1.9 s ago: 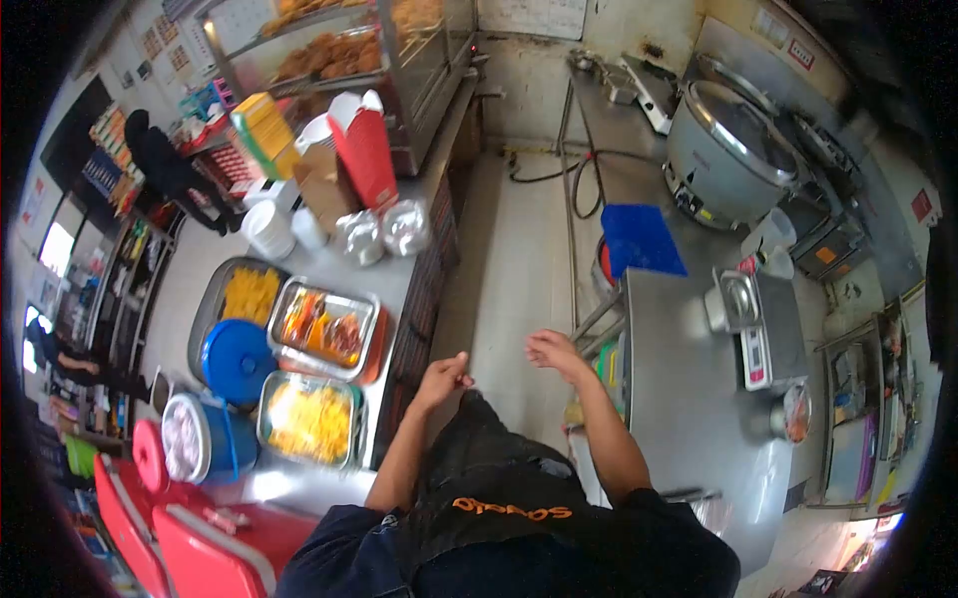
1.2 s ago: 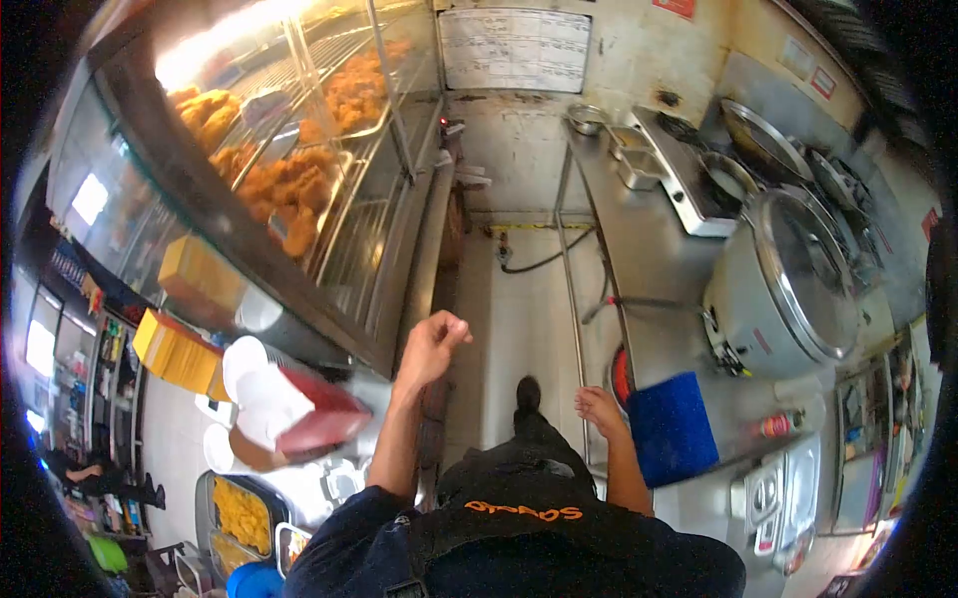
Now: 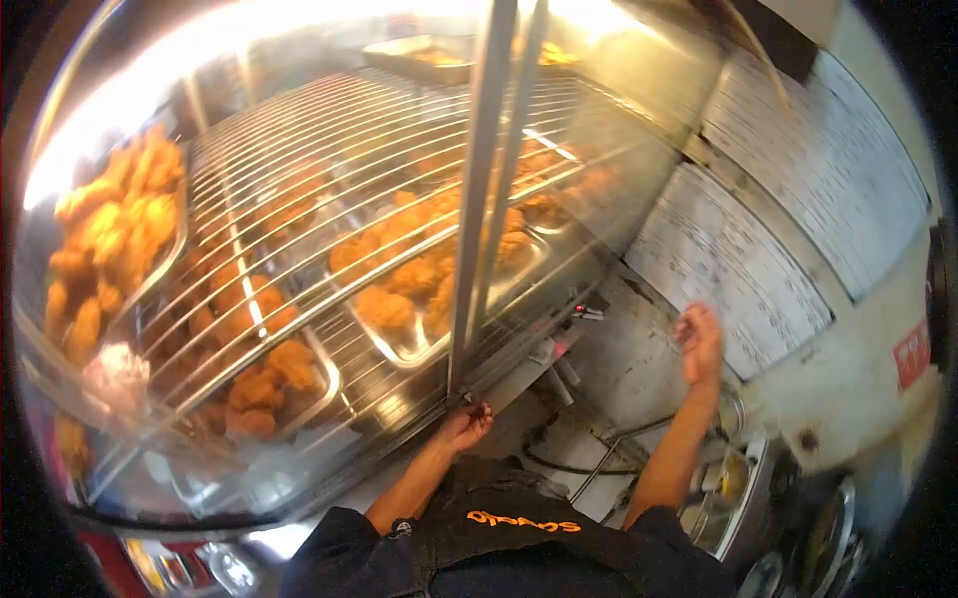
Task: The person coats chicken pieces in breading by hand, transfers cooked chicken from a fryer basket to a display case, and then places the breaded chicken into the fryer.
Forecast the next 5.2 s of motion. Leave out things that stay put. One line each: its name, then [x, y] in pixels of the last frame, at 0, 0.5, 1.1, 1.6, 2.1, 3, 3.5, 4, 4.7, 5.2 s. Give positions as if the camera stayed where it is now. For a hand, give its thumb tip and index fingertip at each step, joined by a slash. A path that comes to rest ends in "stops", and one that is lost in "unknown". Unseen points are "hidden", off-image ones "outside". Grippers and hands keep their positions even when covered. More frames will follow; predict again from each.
rectangular steel tray: [427, 60] [427, 60] [437, 61] [539, 108] [678, 192] [718, 290] [604, 389] outside hidden hidden
sliding glass door: [576, 202] [451, 209] [361, 201] [340, 214] [332, 239] [218, 313] [282, 302] [282, 302] hidden hidden
batch of small fried chicken bits and crumbs: [437, 57] [437, 57] [450, 57] [574, 102] [722, 189] [737, 290] [659, 430] outside hidden hidden
left hand: [474, 400]/[477, 403] [411, 438]/[427, 442] [335, 489]/[349, 492] [319, 496]/[332, 500] [352, 496]/[352, 499] [476, 417]/[469, 416] [495, 450]/[484, 440] outside unknown
right hand: [695, 311]/[692, 308] [714, 92]/[706, 86] [515, 80]/[495, 58] [649, 156]/[643, 132] [768, 242]/[776, 239] [794, 317]/[800, 318] [766, 324]/[773, 323] outside unknown

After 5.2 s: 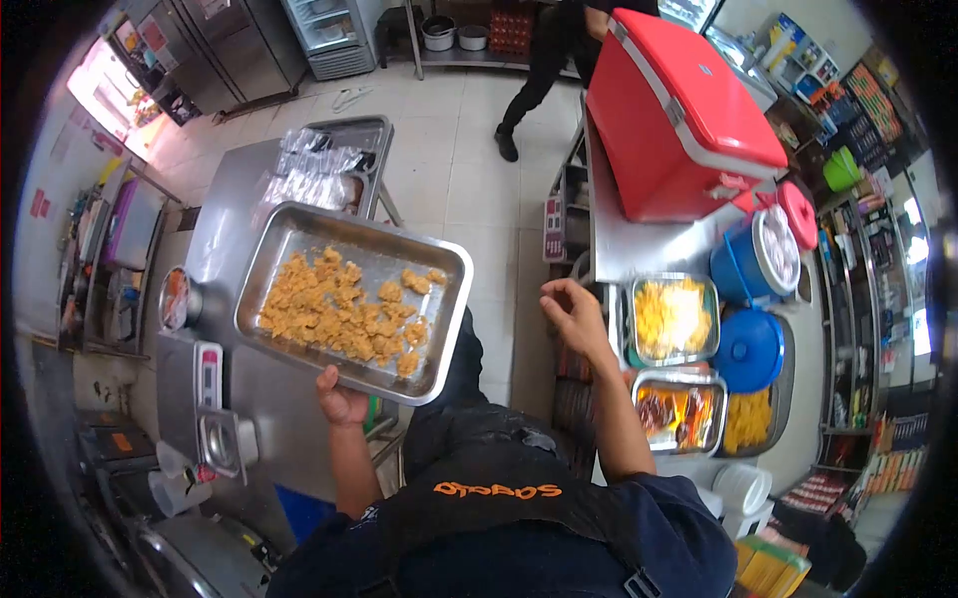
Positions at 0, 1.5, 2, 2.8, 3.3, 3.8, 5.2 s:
rectangular steel tray: [353, 302] [296, 45] [216, 81] [168, 172] [129, 239] [117, 292] [109, 417]
batch of small fried chicken bits and crumbs: [341, 309] [300, 63] [219, 100] [186, 187] [145, 249] [133, 302] [112, 418]
left hand: [332, 366]/[342, 336] [306, 53]/[308, 51] [225, 79]/[225, 83] [176, 159]/[178, 167] [134, 232]/[136, 235] [121, 284]/[123, 288] [107, 413]/[110, 417]
right hand: [546, 298]/[549, 288] [373, 60]/[375, 63] [362, 65]/[362, 67] [185, 164]/[187, 166] [196, 174]/[200, 175] [134, 273]/[136, 273] [103, 399]/[106, 401]

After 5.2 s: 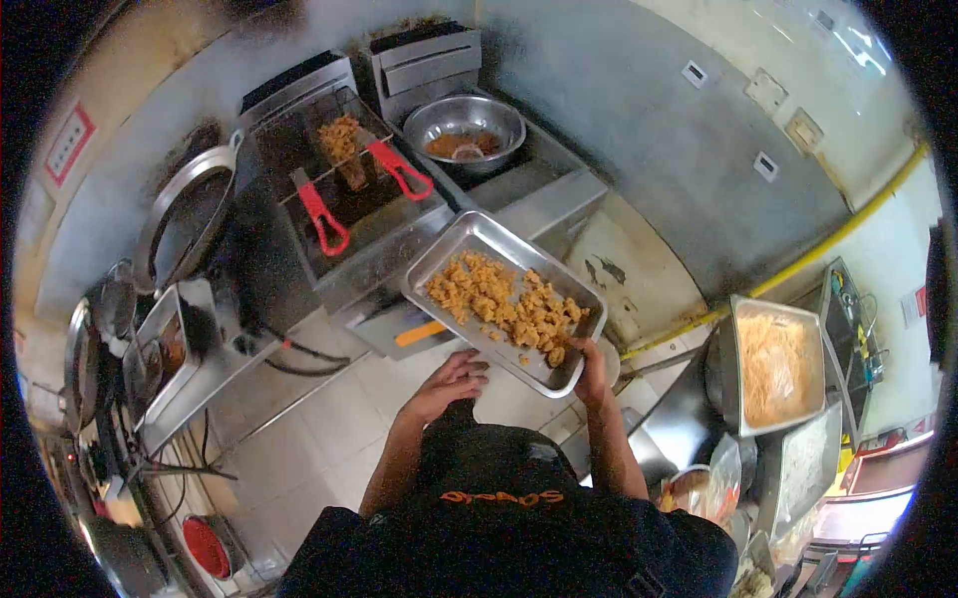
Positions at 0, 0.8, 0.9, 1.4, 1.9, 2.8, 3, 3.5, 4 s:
rectangular steel tray: [504, 303] [514, 112] [506, 109] [499, 82] [478, 159] [465, 168] [477, 168] [459, 166] [482, 129]
wire fryer basket with red handle: [353, 145] [353, 145] [353, 145] [353, 145] [353, 145] [349, 131] [349, 118] [415, 59] [524, 77]
batch of small fried chicken bits and crumbs: [504, 303] [501, 115] [487, 117] [461, 123] stops
batch of golden fried chicken pieces: [340, 138] [340, 138] [340, 138] [340, 138] [340, 138] [347, 133] [347, 122] [413, 66] [527, 75]
left hand: [472, 379]/[473, 347] [472, 203]/[477, 208] [471, 200]/[476, 204] [462, 192]/[464, 197] [471, 181]/[451, 182] [448, 207]/[431, 200] [448, 205]/[433, 201] [442, 186]/[434, 180] [466, 139]/[459, 138]
right hand: [573, 337]/[560, 333] [538, 114]/[548, 109] [529, 107]/[540, 100] [533, 100]/[536, 82] [518, 176]/[528, 172] [374, 142]/[369, 138] [394, 124]/[383, 117] [554, 95]/[520, 78] [630, 108]/[612, 95]

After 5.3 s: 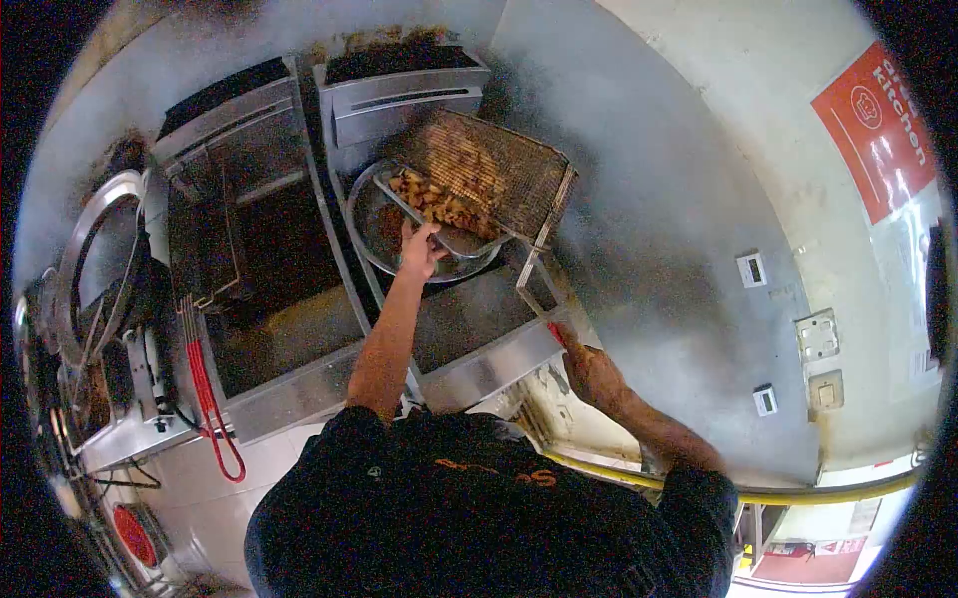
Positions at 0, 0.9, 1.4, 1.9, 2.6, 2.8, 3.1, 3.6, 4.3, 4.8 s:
rectangular steel tray: [442, 209] [445, 203] [448, 203] [446, 206] [404, 301] [404, 323] [404, 346] [417, 345] stops
wire fryer basket with red handle: [486, 179] [498, 204] [495, 203] [502, 195] [368, 74] [281, 121] [241, 186] [268, 189] [272, 199] [272, 199]
batch of golden fried chicken pieces: [445, 197] [456, 198] [457, 199] [449, 202] [405, 299] [406, 323] [405, 350] [418, 333] [425, 344] [424, 340]
left hand: [436, 227]/[412, 218] [421, 227]/[406, 204] [420, 233]/[404, 210] [409, 244]/[402, 217] [370, 347]/[369, 310] [374, 376]/[371, 330] [379, 392]/[372, 351] [390, 388]/[385, 361] [388, 379]/[389, 367] [376, 372]/[355, 362]
right hand: [574, 362]/[565, 323] [551, 412]/[551, 382] [551, 416]/[550, 386] [547, 416]/[548, 388] [494, 394]/[480, 344] [438, 404]/[412, 334] [330, 353]/[315, 311] [283, 331]/[279, 297] [394, 250]/[388, 246] [413, 220]/[418, 217]

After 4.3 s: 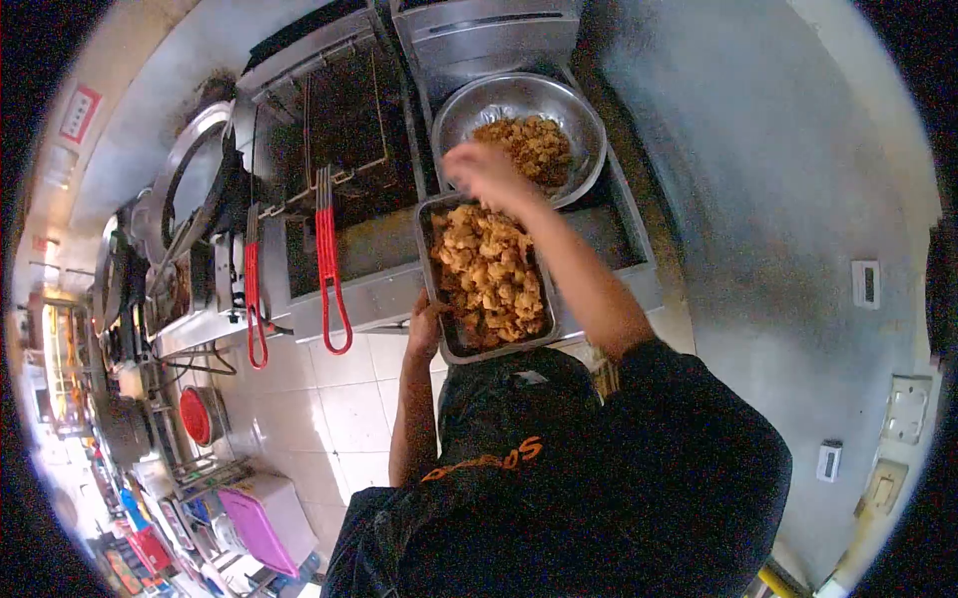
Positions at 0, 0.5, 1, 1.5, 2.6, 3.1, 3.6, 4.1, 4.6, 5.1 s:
batch of small fried chicken bits and crumbs: [530, 147] [530, 147] [530, 147] [530, 147] [530, 147] [530, 147] [538, 133] [496, 194] hidden hidden
left hand: [439, 302]/[445, 291] [417, 291]/[402, 278] [519, 165]/[498, 158] [595, 230]/[595, 216] [429, 336]/[420, 331] [430, 322]/[423, 316] [435, 318]/[432, 312] [443, 319]/[438, 311] stops
right hand: [449, 168]/[447, 164] [506, 147]/[512, 144] [547, 148]/[552, 141] [604, 190]/[576, 185] [520, 150]/[526, 137] [547, 146]/[550, 148] [536, 146]/[532, 133] [492, 187]/[496, 163] [536, 161]/[537, 157] [524, 139]/[530, 127]

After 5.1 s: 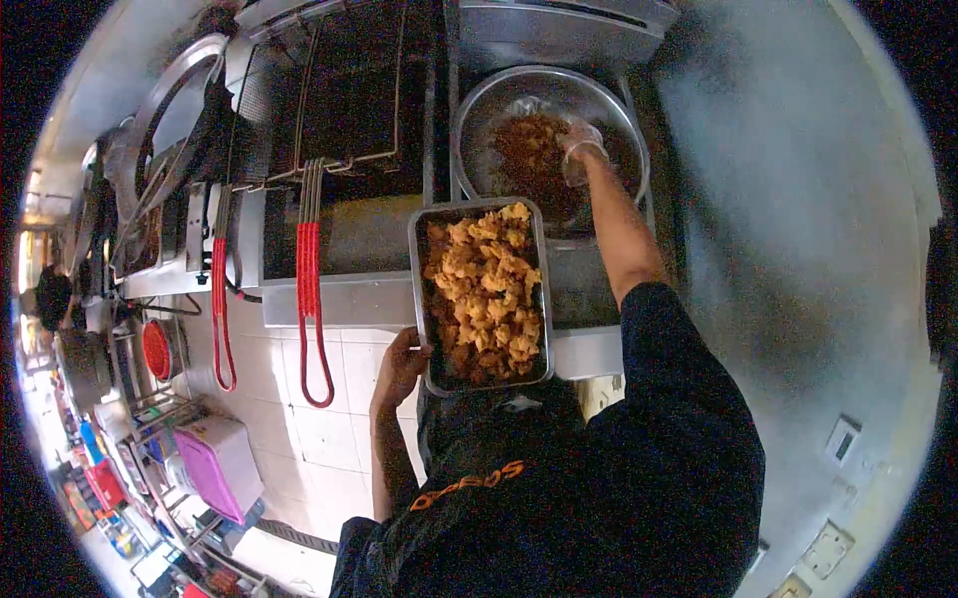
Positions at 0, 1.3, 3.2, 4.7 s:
right hand: [553, 139]/[563, 127] [551, 156]/[562, 136] [560, 160]/[565, 150] [562, 132]/[552, 134]

